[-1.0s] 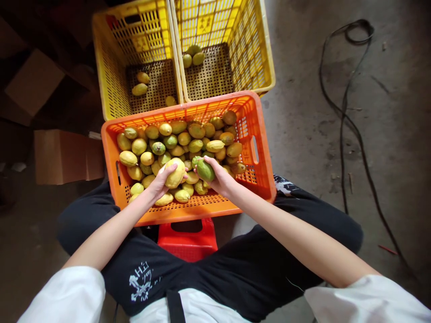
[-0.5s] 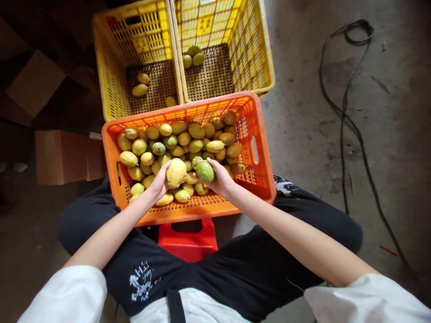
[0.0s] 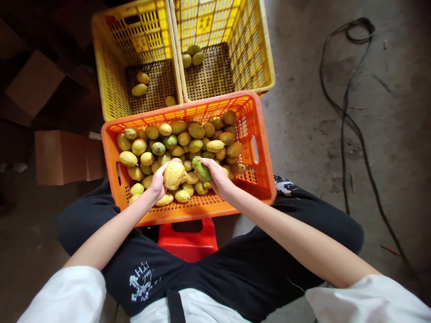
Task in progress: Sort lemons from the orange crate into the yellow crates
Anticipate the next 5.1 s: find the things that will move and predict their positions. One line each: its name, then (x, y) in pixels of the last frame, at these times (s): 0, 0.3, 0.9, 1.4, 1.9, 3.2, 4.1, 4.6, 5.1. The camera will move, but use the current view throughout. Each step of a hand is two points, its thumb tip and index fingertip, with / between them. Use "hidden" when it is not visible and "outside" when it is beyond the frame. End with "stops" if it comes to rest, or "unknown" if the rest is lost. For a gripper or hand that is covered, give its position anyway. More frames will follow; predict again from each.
left hand: (169, 161)/(178, 158) (170, 155)/(176, 161) (177, 166)/(175, 164) (167, 162)/(176, 162) (176, 161)/(178, 166) (173, 164)/(176, 165) (169, 165)/(178, 162) (185, 172)/(180, 171) (181, 166)/(178, 166)

